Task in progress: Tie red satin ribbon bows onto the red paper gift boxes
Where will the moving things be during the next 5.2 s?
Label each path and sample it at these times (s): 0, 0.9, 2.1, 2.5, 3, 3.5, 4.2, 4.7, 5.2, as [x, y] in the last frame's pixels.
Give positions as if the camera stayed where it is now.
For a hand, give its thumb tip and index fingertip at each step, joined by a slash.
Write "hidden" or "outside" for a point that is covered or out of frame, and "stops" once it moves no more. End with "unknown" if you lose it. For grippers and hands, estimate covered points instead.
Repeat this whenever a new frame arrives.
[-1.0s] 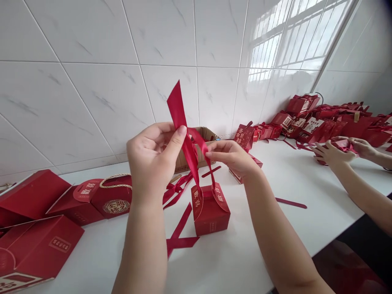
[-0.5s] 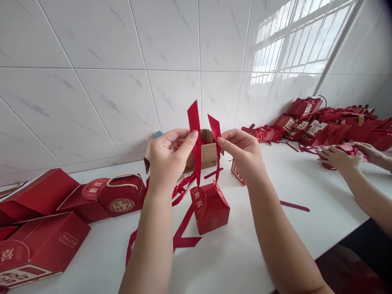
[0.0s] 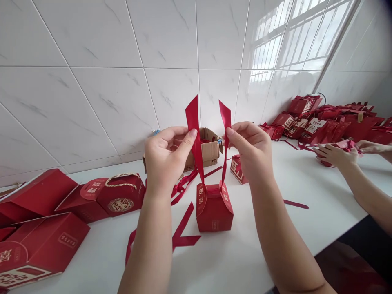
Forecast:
red satin ribbon: [198, 155] [201, 155] [197, 152] [198, 152] [197, 153] [200, 154] [209, 144] [215, 146] [223, 146]
left hand: [198, 132]/[195, 134] [202, 130]/[199, 132] [195, 127]/[192, 129] [198, 129]/[196, 128] [197, 128]/[195, 129] [201, 131]/[197, 129] [216, 136]/[203, 123] [212, 140]/[214, 141] [221, 154]/[225, 150]
right hand: [227, 130]/[229, 133] [226, 130]/[227, 135] [228, 127]/[230, 132] [226, 127]/[229, 132] [226, 127]/[230, 133] [226, 128]/[231, 135] [215, 137]/[211, 147] [217, 133]/[210, 142] [226, 131]/[216, 137]

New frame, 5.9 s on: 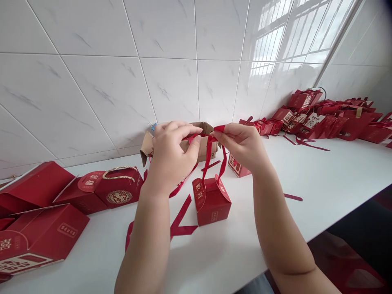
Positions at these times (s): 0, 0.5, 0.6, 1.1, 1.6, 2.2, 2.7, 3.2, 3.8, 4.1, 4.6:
red satin ribbon: [211, 143] [211, 145] [211, 145] [209, 143] [213, 153] [213, 186] [214, 189] [209, 190] [212, 186] [210, 186] [209, 187]
left hand: [201, 139]/[206, 134] [208, 130]/[210, 145] [209, 131]/[211, 145] [217, 127]/[220, 147] [201, 129]/[205, 138] [169, 165]/[168, 171] [176, 171]/[170, 180] [207, 196]/[193, 195] [204, 195]/[191, 189] [205, 194]/[192, 207] [207, 200]/[192, 216]
right hand: [215, 134]/[212, 142] [219, 140]/[213, 142] [220, 140]/[214, 141] [216, 148]/[207, 150] [231, 154]/[223, 157] [272, 171]/[269, 178] [268, 182]/[264, 186] [216, 204]/[207, 181] [237, 154]/[229, 166] [230, 163]/[234, 169] [226, 171]/[238, 174]

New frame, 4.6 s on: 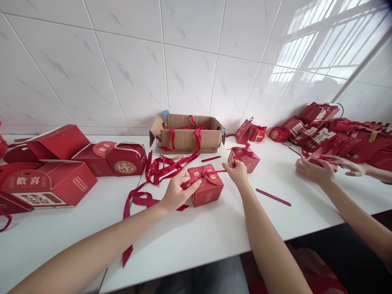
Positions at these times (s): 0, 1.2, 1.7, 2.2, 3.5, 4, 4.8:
red satin ribbon: [205, 174] [205, 171] [205, 171] [211, 170] [220, 164] [212, 166] [212, 170]
left hand: [201, 182]/[185, 193] [194, 176]/[187, 180] [185, 167]/[182, 160] [216, 176]/[217, 165] [211, 160]/[211, 161] [206, 167]/[208, 160] [195, 165]/[188, 169]
right hand: [223, 164]/[234, 169] [236, 164]/[243, 168] [228, 156]/[225, 156] [218, 168]/[219, 170] [222, 168]/[218, 167] [210, 168]/[208, 169] [211, 167]/[210, 170]

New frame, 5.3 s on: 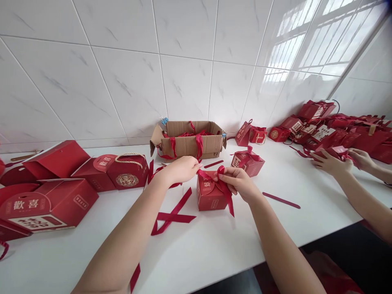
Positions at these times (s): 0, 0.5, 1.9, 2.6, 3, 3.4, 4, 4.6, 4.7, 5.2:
small red paper gift box: [213, 192] [211, 195] [209, 193] [210, 192] [210, 192] [209, 191] [207, 189] [207, 189] [207, 189] [204, 186]
red satin ribbon: [217, 177] [214, 186] [213, 176] [213, 173] [214, 173] [212, 172] [214, 174] [215, 173] [214, 173] [205, 171]
left hand: [204, 168]/[190, 171] [222, 173]/[222, 179] [213, 177]/[213, 171] [212, 173]/[214, 166] [212, 172]/[212, 163] [212, 172]/[212, 153] [211, 169]/[208, 161] [210, 172]/[210, 174] [209, 172]/[210, 175] [204, 166]/[208, 171]
right hand: [219, 176]/[217, 180] [214, 179]/[211, 184] [212, 174]/[214, 174] [213, 176]/[213, 178] [213, 176]/[216, 176] [214, 175]/[214, 171] [216, 171]/[223, 175] [216, 174]/[220, 177] [214, 175]/[218, 177] [208, 183]/[208, 182]

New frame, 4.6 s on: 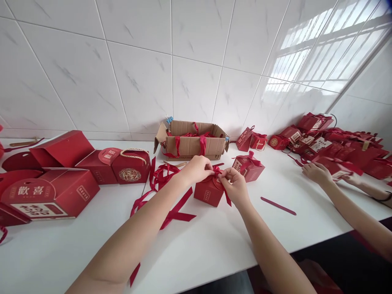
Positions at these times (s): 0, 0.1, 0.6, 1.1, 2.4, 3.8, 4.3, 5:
small red paper gift box: [209, 189] [209, 189] [208, 185] [213, 188] [217, 186] stops
red satin ribbon: [218, 174] [217, 173] [210, 171] [214, 173] [217, 173] stops
left hand: [214, 172]/[214, 174] [213, 172]/[214, 175] [208, 166]/[213, 171] [214, 171]/[213, 174] [214, 171]/[213, 174] [214, 171]/[216, 172] [214, 169]/[217, 172] [219, 175]/[218, 176]
right hand: [219, 175]/[223, 178] [218, 176]/[222, 178] [213, 183]/[213, 181] [222, 183]/[216, 176] [229, 171]/[230, 163] [222, 177]/[219, 172] [224, 176]/[220, 178] [224, 177]/[219, 178]

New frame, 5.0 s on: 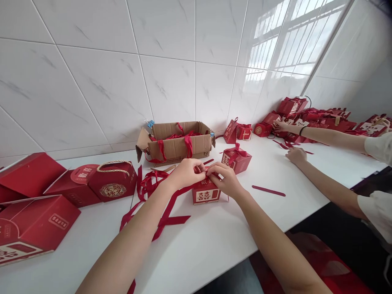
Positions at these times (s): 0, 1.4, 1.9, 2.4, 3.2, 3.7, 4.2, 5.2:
left hand: [206, 174]/[205, 175] [199, 169]/[202, 172] [199, 171]/[201, 173] [203, 171]/[204, 171] [199, 169]/[200, 170] [205, 169]/[200, 174] stops
right hand: [211, 175]/[207, 177] [211, 173]/[206, 169] [217, 177]/[228, 182] [213, 173]/[205, 169] [212, 179]/[206, 184] [212, 179]/[205, 184] [212, 179]/[206, 184] [210, 176]/[203, 177]

